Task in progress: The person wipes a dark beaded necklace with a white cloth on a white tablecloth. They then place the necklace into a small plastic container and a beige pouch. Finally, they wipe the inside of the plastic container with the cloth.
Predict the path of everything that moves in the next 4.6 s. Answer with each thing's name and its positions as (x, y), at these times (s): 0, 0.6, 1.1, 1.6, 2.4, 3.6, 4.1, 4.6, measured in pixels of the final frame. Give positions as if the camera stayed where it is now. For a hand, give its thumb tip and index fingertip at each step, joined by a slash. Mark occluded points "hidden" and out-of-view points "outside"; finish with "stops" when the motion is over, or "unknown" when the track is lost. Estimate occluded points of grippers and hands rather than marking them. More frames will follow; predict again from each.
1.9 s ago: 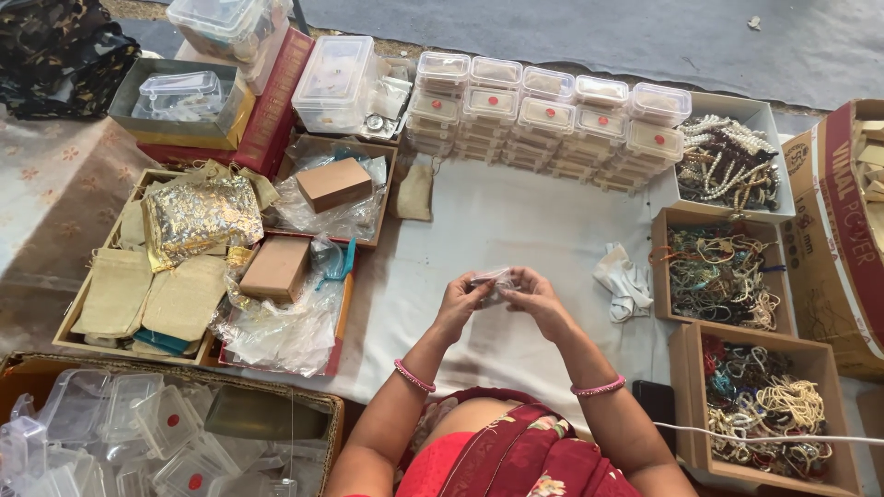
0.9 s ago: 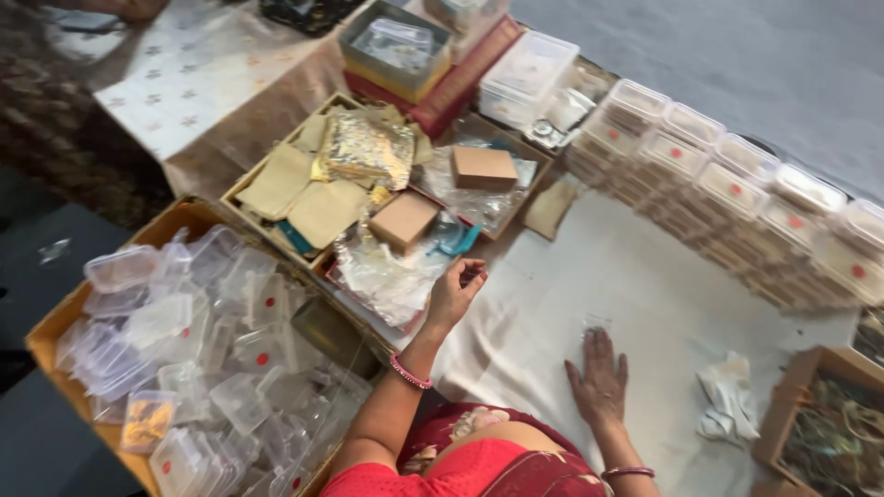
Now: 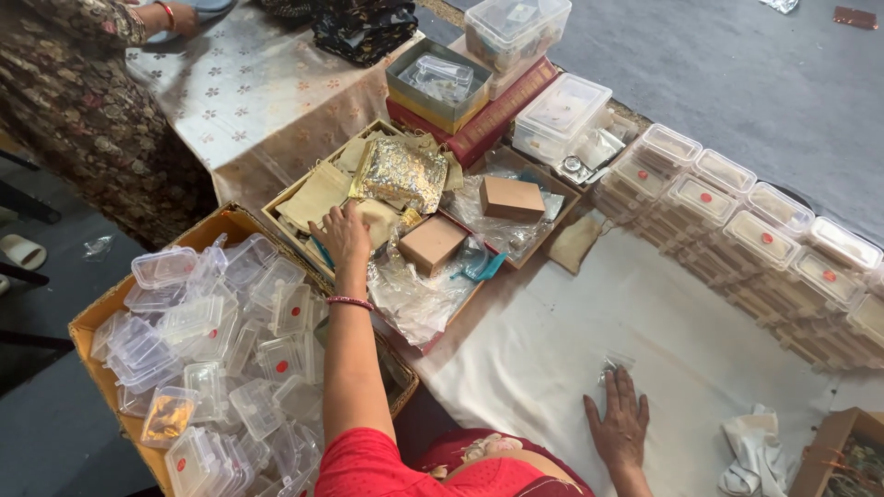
small clear bag with dark beaded necklace: (617, 369) (617, 369) (622, 379) (650, 398) (654, 396) hidden hidden hidden
beige drawstring pouch: (370, 225) (593, 316) (590, 323) (594, 332) (632, 356) (655, 385) (609, 397) (612, 376)
white wiping cloth: (756, 454) (756, 454) (756, 454) (756, 454) (756, 454) (756, 454) (731, 425) (603, 390)
left hand: (365, 226)/(350, 206) (541, 333)/(561, 317) (599, 372)/(617, 358) (598, 361)/(597, 360) (625, 393)/(653, 380) (657, 399)/(652, 379) (592, 371)/(583, 355) (584, 357)/(581, 344)
right hand: (586, 397)/(612, 371) (588, 398)/(613, 373) (605, 387)/(628, 364) (629, 390)/(644, 382) (639, 380)/(651, 389) (694, 412)/(726, 406) (730, 446)/(728, 430) (599, 420)/(588, 408)

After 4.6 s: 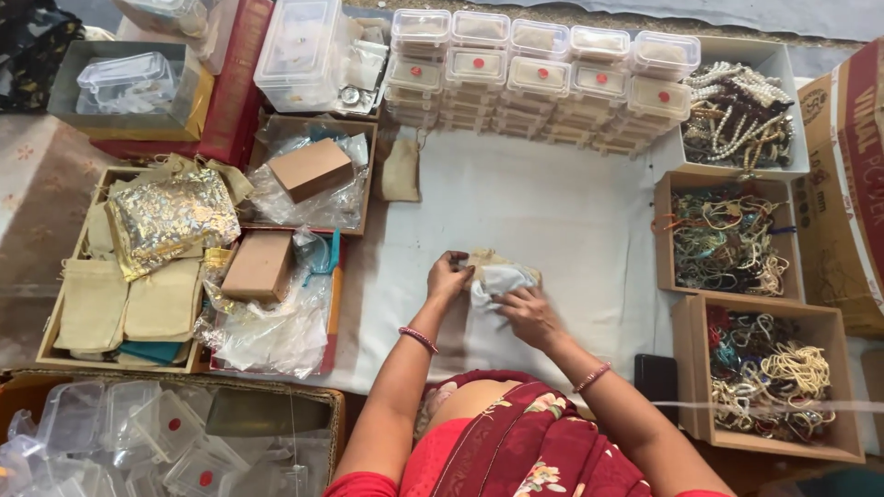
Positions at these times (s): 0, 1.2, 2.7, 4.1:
beige drawstring pouch: (503, 268) (506, 285) (526, 260) (515, 287)
white wiping cloth: (500, 287) (606, 255) (613, 260) (613, 260)
left hand: (473, 267)/(466, 257) (480, 274)/(468, 245) (492, 281)/(492, 272) (498, 283)/(509, 265)
right hand: (511, 313)/(498, 309) (579, 258)/(597, 244) (520, 305)/(511, 291) (522, 281)/(521, 266)

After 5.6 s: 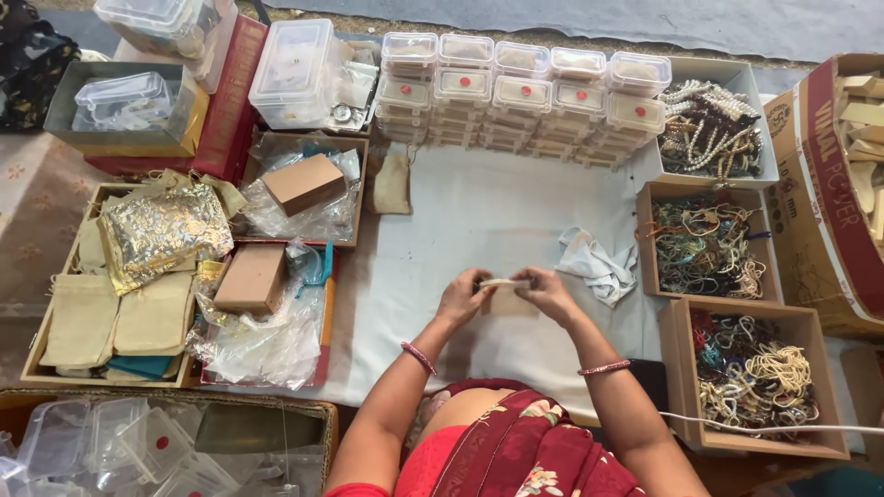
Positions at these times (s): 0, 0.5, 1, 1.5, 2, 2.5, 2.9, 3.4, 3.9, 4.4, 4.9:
beige drawstring pouch: (504, 283) (553, 283) (553, 292) (553, 300) stops
white wiping cloth: (597, 265) (597, 265) (604, 261) (530, 207) (450, 263) (454, 261) (455, 262) (457, 265) (460, 266) (466, 271) (497, 284)
clear hinged plastic container with red sticker: hidden hidden hidden hidden hidden hidden hidden hidden hidden (120, 367) (453, 245)
left hand: (493, 286)/(483, 269) (511, 306)/(509, 286) (398, 294)/(385, 280) (139, 450)/(107, 460) (243, 467)/(189, 492) (255, 471)/(225, 486) (208, 484)/(205, 490) (258, 435)/(247, 443) (251, 443)/(242, 447) (141, 404)/(124, 409) (429, 263)/(426, 257)
right hand: (516, 295)/(511, 280) (561, 298)/(554, 278) (557, 275)/(572, 258) (545, 225)/(531, 217) (463, 284)/(450, 268) (463, 284)/(451, 267) (465, 284)/(453, 268) (468, 288)/(455, 270) (471, 290)/(458, 272) (477, 299)/(463, 278) (515, 296)/(493, 290)

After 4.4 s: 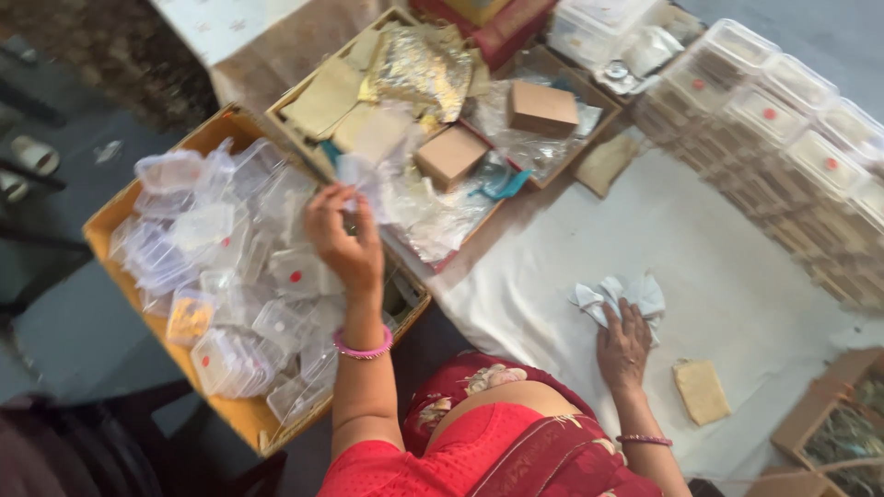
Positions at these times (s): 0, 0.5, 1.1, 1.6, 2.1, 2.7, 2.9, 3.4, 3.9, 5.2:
white wiping cloth: (620, 300) (635, 332) (635, 302) (626, 299) (634, 300) (618, 296) (641, 310) (615, 309) (695, 350) (652, 333)
clear hinged plastic container with red sticker: (369, 163) (616, 270) (617, 288) (619, 288) (622, 291) (624, 294) stops
left hand: (360, 198)/(350, 192) (583, 268)/(584, 262) (589, 318)/(585, 292) (580, 315)/(601, 261) (589, 323)/(604, 263) (591, 321)/(607, 265) stops
right hand: (603, 329)/(607, 303) (640, 355)/(625, 334) (611, 315)/(620, 305) (585, 307)/(585, 304) (609, 309)/(620, 315) (612, 306)/(624, 303) (612, 308)/(615, 311) (588, 303)/(590, 307) (639, 331)/(645, 310) (611, 310)/(623, 303)

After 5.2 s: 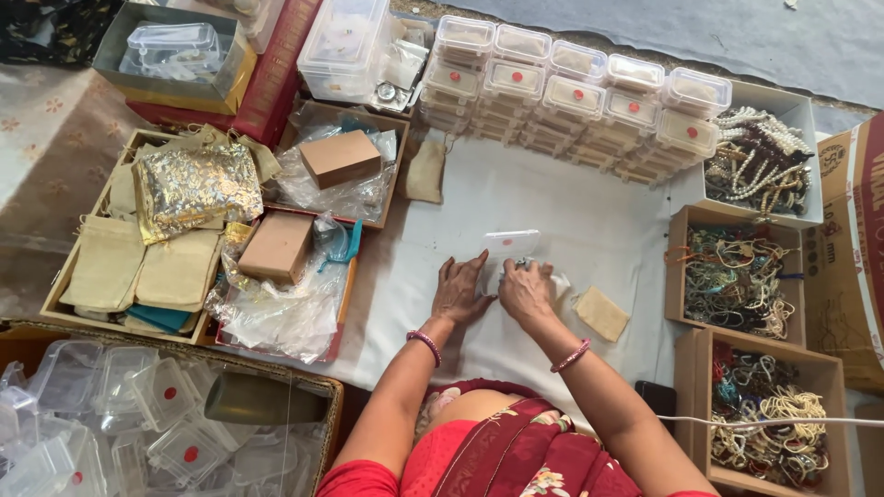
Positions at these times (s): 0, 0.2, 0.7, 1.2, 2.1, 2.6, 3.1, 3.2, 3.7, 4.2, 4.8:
white wiping cloth: (544, 282) (540, 282) (524, 274) (544, 280) (520, 248) (507, 244) (528, 267) (521, 259) (507, 240) (529, 274) (532, 248)
right hand: (505, 282)/(510, 269) (494, 288)/(496, 271) (498, 289)/(493, 284) (499, 285)/(506, 271) (511, 256)/(519, 232) (499, 256)/(494, 238) (526, 259)/(508, 258) (527, 255)/(514, 257) (501, 250)/(492, 237) (501, 277)/(484, 259) (543, 270)/(538, 255)

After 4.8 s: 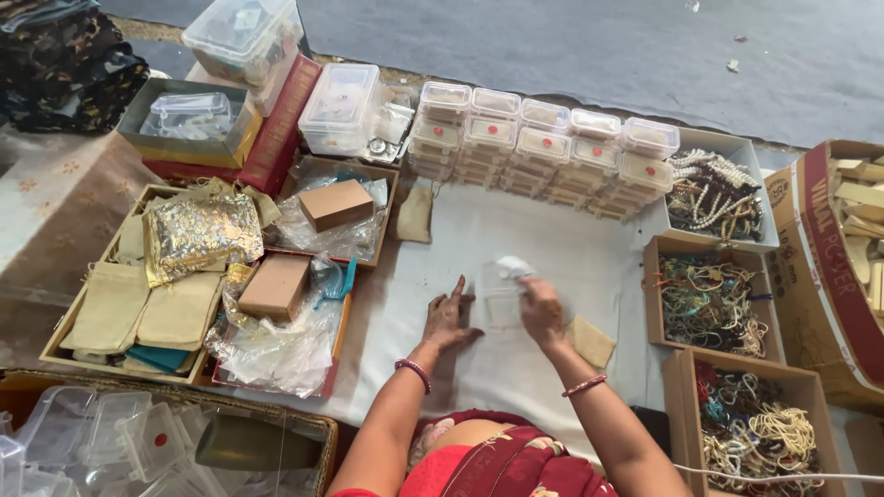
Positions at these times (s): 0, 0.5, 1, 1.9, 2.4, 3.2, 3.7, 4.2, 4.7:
white wiping cloth: (514, 272) (508, 291) (511, 287) (553, 252) (544, 263) (546, 263) (543, 275) (499, 272) (478, 310)
clear hinged plastic container with red sticker: (504, 297) (503, 302) (504, 316) (520, 319) (526, 332) (487, 288) (488, 292) (495, 315) (480, 328)
left hand: (480, 334)/(458, 273) (481, 333)/(453, 272) (482, 329)/(475, 315) (481, 313)/(483, 280) (503, 348)/(495, 318) (483, 304)/(454, 273) (463, 296)/(456, 272) (495, 345)/(485, 295) (482, 338)/(477, 309)
right hand: (526, 293)/(520, 278) (517, 293)/(511, 272) (516, 287)/(509, 274) (560, 266)/(563, 250) (552, 267)/(552, 252) (562, 267)/(562, 251) (545, 283)/(547, 266) (524, 292)/(510, 284) (494, 314)/(485, 302)

